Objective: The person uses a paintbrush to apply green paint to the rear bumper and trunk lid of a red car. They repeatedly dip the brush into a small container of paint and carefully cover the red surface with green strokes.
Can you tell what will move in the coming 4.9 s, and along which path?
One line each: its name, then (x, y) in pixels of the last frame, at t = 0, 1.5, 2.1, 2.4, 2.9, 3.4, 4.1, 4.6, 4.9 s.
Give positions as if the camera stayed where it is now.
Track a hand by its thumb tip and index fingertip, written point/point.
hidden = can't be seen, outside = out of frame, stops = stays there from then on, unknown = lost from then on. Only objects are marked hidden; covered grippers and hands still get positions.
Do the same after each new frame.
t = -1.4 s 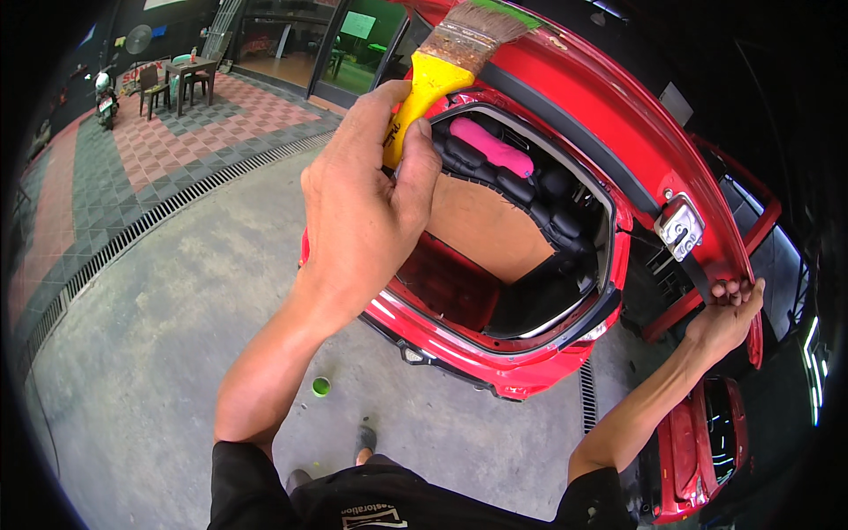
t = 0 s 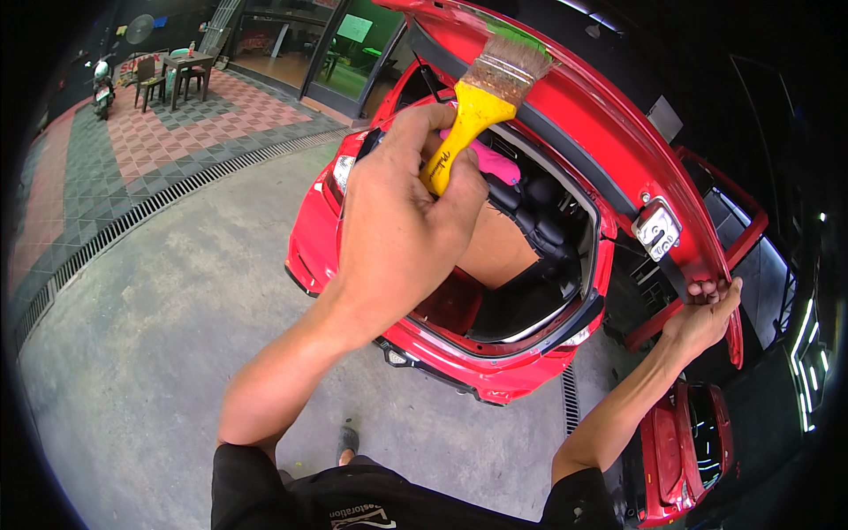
yellow-handled paintbrush: (485, 103) (395, 38) (407, 47) (398, 39) (440, 76) (461, 89) (416, 58) (393, 56) (387, 91)
left hand: (468, 155)/(458, 122) (352, 80)/(360, 84) (365, 85)/(365, 56) (360, 80)/(361, 55) (401, 106)/(398, 69) (430, 131)/(432, 91) (386, 97)/(379, 68) (368, 91)/(360, 68) (366, 132)/(363, 100)
right hand: (739, 282)/(725, 275) (739, 282)/(724, 276) (739, 283)/(725, 279) (741, 281)/(725, 281) (740, 283)/(726, 278) (739, 284)/(723, 276) (740, 283)/(723, 282) (743, 282)/(726, 285) (743, 284)/(726, 293)

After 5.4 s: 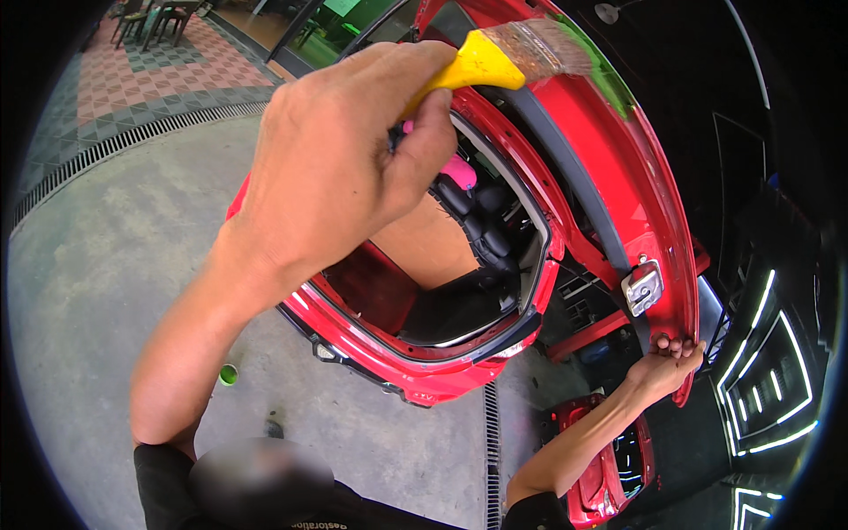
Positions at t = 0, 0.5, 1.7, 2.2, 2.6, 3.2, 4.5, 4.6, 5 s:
yellow-handled paintbrush: (488, 62) (491, 87) (518, 143) (566, 166) (578, 185) (572, 175) (526, 135) (554, 148) (541, 143)
red car trunk lid: (629, 185) (634, 181) (635, 184) (634, 183) (635, 187) (633, 184) (648, 191) (653, 201) (647, 197)
left hand: (430, 105)/(447, 61) (431, 133)/(444, 84) (467, 164)/(482, 191) (524, 180)/(555, 220) (543, 206)/(546, 257) (533, 188)/(536, 241) (517, 187)/(538, 202) (542, 199)/(555, 214) (525, 187)/(537, 206)

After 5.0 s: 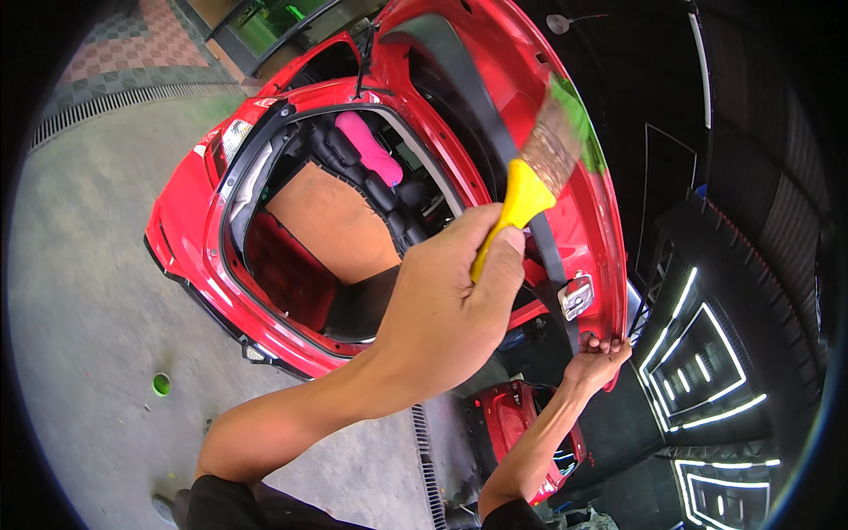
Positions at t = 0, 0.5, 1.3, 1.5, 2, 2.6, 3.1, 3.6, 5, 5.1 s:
yellow-handled paintbrush: (529, 191) (525, 192) (467, 200) (375, 284) (327, 276) (160, 381) hidden hidden (221, 449) (218, 451)
red car trunk lid: (580, 212) (554, 202) (541, 195) (524, 202) (507, 232) (517, 233) (595, 226) (629, 231) (568, 320) (575, 325)
left hand: (514, 230)/(514, 241) (516, 225)/(518, 226) (452, 248)/(459, 238) (359, 331)/(369, 301) (318, 324)/(322, 299) (158, 395)/(159, 392) (179, 414)/(173, 410) (183, 411)/(175, 406) (228, 469)/(220, 461) (229, 469)/(222, 462)
right hand: (631, 340)/(615, 347) (630, 340)/(612, 340) (621, 347)/(600, 344) (594, 359)/(572, 361) (572, 374)/(549, 380) (575, 374)/(559, 374) (592, 372)/(575, 373) (597, 381)/(578, 383) (571, 382)/(547, 373) (579, 375)/(553, 366)

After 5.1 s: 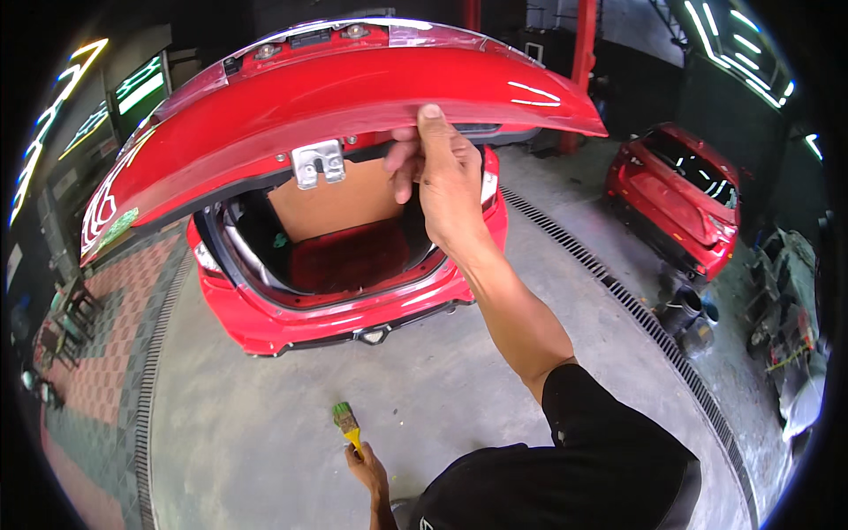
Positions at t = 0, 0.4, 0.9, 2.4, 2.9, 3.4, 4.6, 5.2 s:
yellow-handled paintbrush: (351, 433) (370, 441) (379, 462) (379, 496) (368, 408) (371, 407) (367, 409) (348, 349)
red car trunk lid: (321, 95) (355, 87) (334, 59) (386, 232) (399, 236) (377, 244) (373, 230) (386, 237)
left hand: (366, 442)/(362, 439) (385, 450)/(379, 449) (395, 469)/(390, 468) (390, 496)/(389, 498) (377, 412)/(372, 416) (379, 408)/(374, 414) (375, 413)/(376, 411) (357, 361)/(347, 358)
right hand: (442, 103)/(401, 134) (519, 105)/(473, 129) (508, 9)/(482, 31) (461, 290)/(452, 293) (454, 290)/(447, 295) (461, 286)/(454, 290) (454, 282)/(449, 287) (449, 283)/(439, 293)

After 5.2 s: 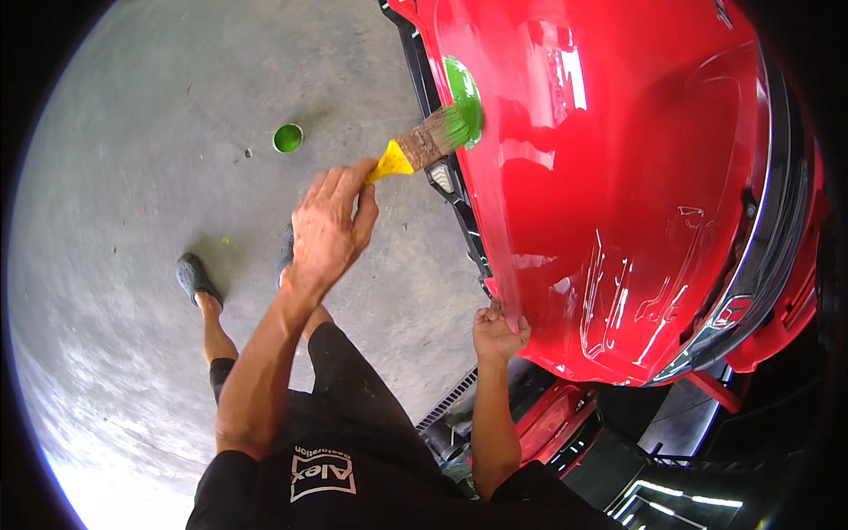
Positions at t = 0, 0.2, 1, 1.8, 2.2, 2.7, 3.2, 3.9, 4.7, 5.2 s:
yellow-handled paintbrush: (395, 159) (400, 134) (408, 128) (453, 153) (468, 151) (468, 136) (456, 106) (436, 104) (442, 124) (433, 128)
left hand: (366, 191)/(369, 164) (370, 161)/(379, 135) (372, 152)/(388, 126) (444, 186)/(452, 218) (452, 171)/(459, 207) (452, 156)/(458, 194) (435, 134)/(434, 162) (431, 140)/(415, 135) (430, 165)/(428, 138) (425, 170)/(417, 148)

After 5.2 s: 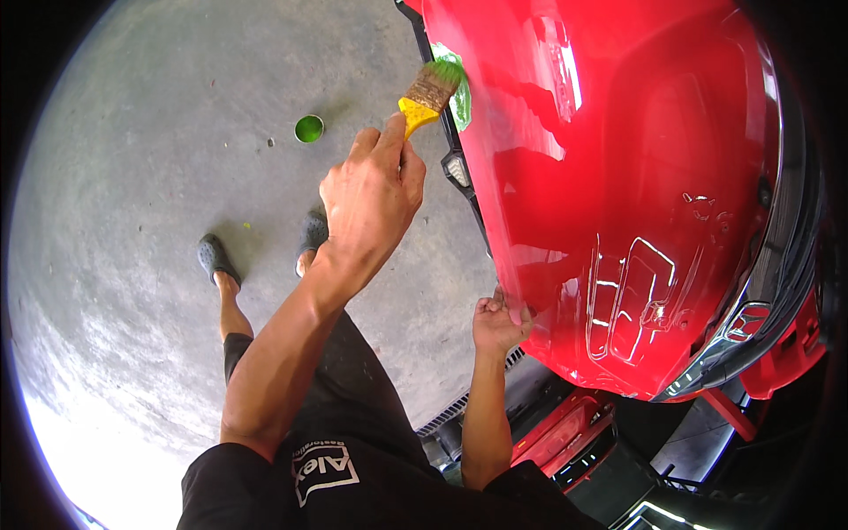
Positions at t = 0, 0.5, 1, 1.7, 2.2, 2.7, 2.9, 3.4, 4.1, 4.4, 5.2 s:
yellow-handled paintbrush: (417, 113) (408, 147) (239, 216) (212, 244) (198, 196) (193, 196) (195, 209) (274, 335) (513, 458) (558, 431) (621, 390)
small can of green paint: (309, 129) (309, 129) (309, 129) (309, 129) (309, 129) (306, 137) (306, 168) (376, 361) (493, 463) (524, 448) (619, 388)
red car trunk lid: (625, 216) (626, 214) (612, 190) (612, 190) (612, 190) (612, 190) (612, 190) (612, 190) (612, 190) (612, 190) hidden
left hand: (409, 152)/(403, 132) (395, 189)/(389, 157) (240, 249)/(234, 231) (212, 263)/(212, 253) (197, 213)/(199, 210) (187, 211)/(191, 206) (197, 227)/(198, 219) (259, 366)/(259, 331) (507, 464)/(515, 455) (555, 434)/(560, 427) (620, 392)/(621, 388)
right hand: (530, 307)/(515, 286) (528, 305)/(514, 283) (495, 292)/(486, 282) (335, 245)/(350, 236) (293, 150)/(324, 121) (294, 149)/(328, 128) (290, 178)/(330, 161) (345, 366)/(410, 362) (479, 459)/(502, 466) (516, 442)/(527, 455) (613, 385)/(622, 390)

